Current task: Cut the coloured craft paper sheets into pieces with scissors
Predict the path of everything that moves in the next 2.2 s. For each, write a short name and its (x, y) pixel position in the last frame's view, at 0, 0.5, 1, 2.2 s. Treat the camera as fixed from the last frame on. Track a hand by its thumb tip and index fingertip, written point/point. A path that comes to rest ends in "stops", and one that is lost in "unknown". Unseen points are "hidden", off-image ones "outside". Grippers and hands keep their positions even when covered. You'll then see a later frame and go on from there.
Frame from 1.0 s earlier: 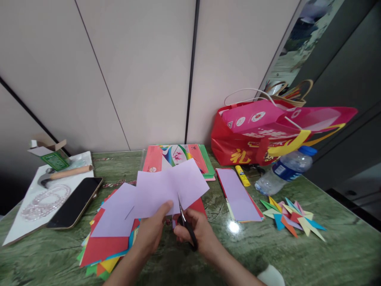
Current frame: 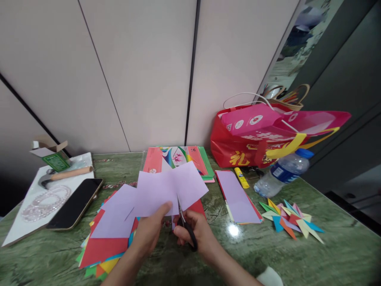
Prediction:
black-handled scissors: (185, 223) (186, 223) (186, 222) (199, 207)
creased lilac paper sheet: (170, 190) (170, 190) (170, 190) (169, 222)
left hand: (170, 200)/(164, 193) (169, 200)/(162, 194) (170, 201)/(162, 193) (168, 211)/(160, 225)
right hand: (172, 231)/(175, 225) (173, 231)/(176, 226) (173, 229)/(176, 226) (189, 203)/(191, 201)

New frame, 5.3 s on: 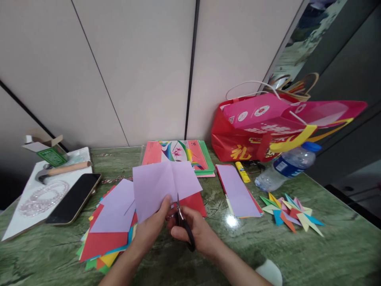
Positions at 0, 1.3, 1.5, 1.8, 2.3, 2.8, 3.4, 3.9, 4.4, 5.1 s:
black-handled scissors: (183, 222) (184, 220) (184, 220) (184, 219) (184, 220) (188, 219) (188, 218) (188, 218) stops
creased lilac paper sheet: (164, 187) (161, 187) (161, 187) (161, 187) (160, 187) (167, 191) (166, 190) (164, 191) (168, 192) (172, 190)
left hand: (167, 197)/(162, 195) (166, 196)/(161, 194) (166, 196)/(160, 194) (166, 196)/(161, 194) (166, 197)/(161, 194) (173, 202)/(167, 196) (171, 202)/(166, 197) (172, 201)/(166, 197) (175, 203)/(168, 199) (175, 202)/(167, 195)
right hand: (171, 234)/(169, 219) (171, 232)/(172, 220) (171, 228)/(173, 220) (171, 225)/(173, 221) (171, 226)/(173, 220) (174, 230)/(175, 210) (173, 229)/(175, 214) (173, 226)/(176, 215) stops

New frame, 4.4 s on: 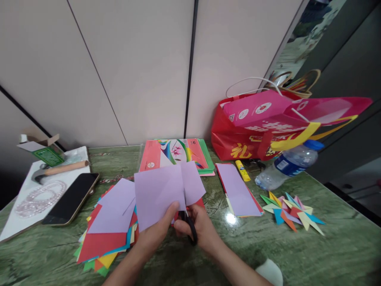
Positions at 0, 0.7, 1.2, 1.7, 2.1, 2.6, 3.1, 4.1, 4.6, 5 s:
black-handled scissors: (188, 218) (190, 217) (190, 216) (190, 215) (191, 215) (191, 214) (192, 213) (180, 235) (181, 246) (189, 213)
creased lilac paper sheet: (167, 191) (171, 190) (171, 190) (171, 190) (175, 190) (172, 190) (173, 189) (166, 196) (157, 195) (136, 201)
left hand: (174, 203)/(167, 199) (174, 202)/(166, 195) (176, 202)/(167, 195) (175, 203)/(167, 195) (178, 204)/(171, 195) (178, 204)/(172, 192) (179, 203)/(179, 196) (160, 232)/(168, 203) (151, 191)/(140, 200) unknown
right hand: (173, 227)/(175, 213) (173, 225)/(177, 214) (174, 222)/(178, 215) (174, 221)/(178, 219) (176, 223)/(178, 215) (176, 221)/(180, 216) (176, 221)/(182, 220) (167, 262)/(172, 235) (170, 272)/(170, 244) (191, 216)/(182, 208)

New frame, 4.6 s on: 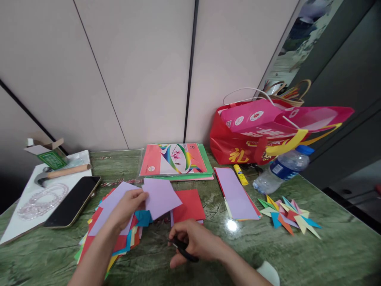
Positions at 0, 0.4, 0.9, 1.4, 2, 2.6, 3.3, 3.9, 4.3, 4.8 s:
black-handled scissors: (180, 248) (188, 216) (189, 209) (199, 210) (177, 242) (194, 202) (177, 240) (183, 227) stops
creased lilac paper sheet: (158, 197) (138, 203) (112, 210) stops
creased red paper sheet: (189, 205) (189, 205) (189, 205) (175, 197) (164, 205) (160, 192) (160, 179) (165, 186) stops
right hand: (170, 273)/(170, 246) (190, 219)/(182, 211) (188, 217)/(184, 209) (192, 206)/(195, 202) (184, 232)/(172, 238) (200, 214)/(190, 199) (165, 278)/(163, 240) (169, 247)/(173, 224) (170, 241)/(173, 227) (171, 246)/(173, 225)

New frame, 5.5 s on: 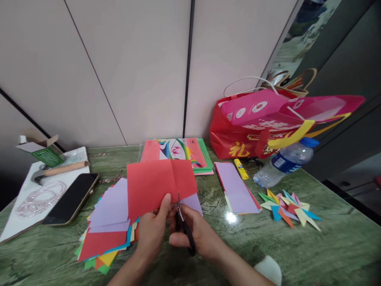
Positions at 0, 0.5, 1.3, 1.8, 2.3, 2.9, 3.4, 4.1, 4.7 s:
right hand: (169, 247)/(170, 221) (169, 243)/(172, 223) (168, 237)/(173, 226) (167, 235)/(174, 225) (167, 235)/(172, 224) (170, 235)/(173, 221) (169, 235)/(174, 223) (169, 233)/(174, 222) (169, 236)/(171, 216)

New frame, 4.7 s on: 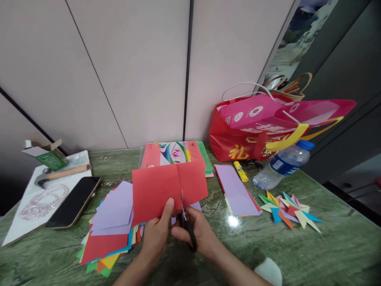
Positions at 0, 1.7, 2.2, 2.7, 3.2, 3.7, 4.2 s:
black-handled scissors: (186, 222) (187, 219) (188, 218) (188, 218) (189, 217) (186, 221) (205, 206)
left hand: (171, 201)/(174, 201) (174, 201)/(173, 199) (177, 201)/(179, 208) (176, 202)/(176, 201) (174, 202)/(173, 196) (169, 198)/(169, 195) unknown
right hand: (170, 237)/(172, 218) (172, 227)/(176, 222) (173, 224)/(175, 218) (172, 228)/(176, 219) (173, 226)/(175, 217) (172, 229)/(175, 221) (191, 201)/(197, 194)

